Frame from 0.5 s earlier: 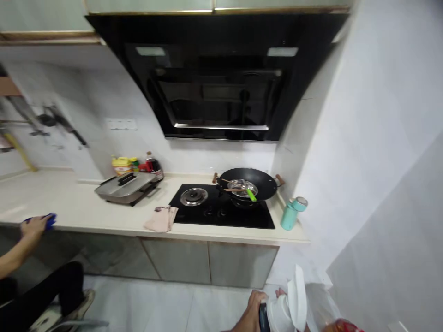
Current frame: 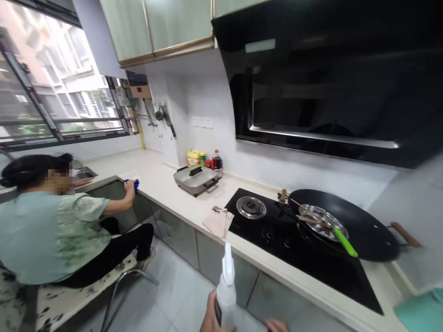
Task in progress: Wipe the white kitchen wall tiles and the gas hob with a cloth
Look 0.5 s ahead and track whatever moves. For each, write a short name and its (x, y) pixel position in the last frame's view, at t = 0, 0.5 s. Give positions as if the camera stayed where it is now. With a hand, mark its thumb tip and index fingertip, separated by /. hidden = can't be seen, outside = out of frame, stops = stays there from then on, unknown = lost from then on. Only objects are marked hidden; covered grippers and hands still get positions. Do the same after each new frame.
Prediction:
white spray bottle: (226, 297) (204, 229)
left hand: (240, 331)/(226, 291) (213, 240)/(203, 230)

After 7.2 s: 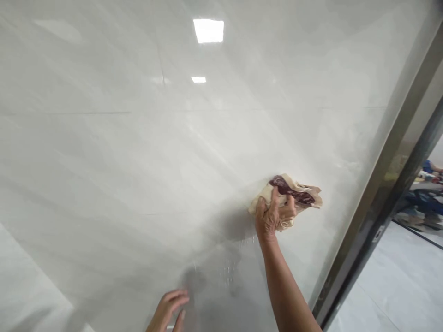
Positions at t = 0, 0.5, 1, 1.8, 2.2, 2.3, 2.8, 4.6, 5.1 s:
beige cloth with purple patch: (286, 200) (262, 241) (258, 219) hidden hidden hidden (364, 94) (161, 158) (288, 76)
right hand: (261, 200)/(272, 191) (256, 247)/(246, 241) (245, 228)/(242, 218) unknown

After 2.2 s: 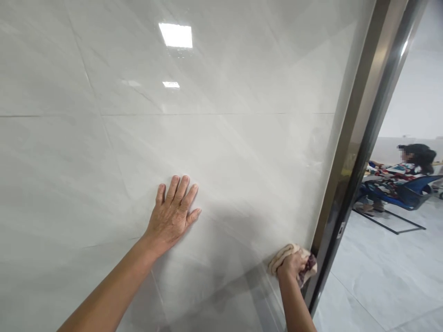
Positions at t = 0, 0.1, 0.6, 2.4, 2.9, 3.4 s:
beige cloth with purple patch: hidden hidden (315, 101) (98, 176) (241, 81) (168, 238)
left hand: (198, 207)/(197, 185) (198, 207)/(197, 186) (197, 206)/(197, 187) (200, 213)/(197, 197) (207, 252)/(209, 224) (150, 298)/(150, 276)

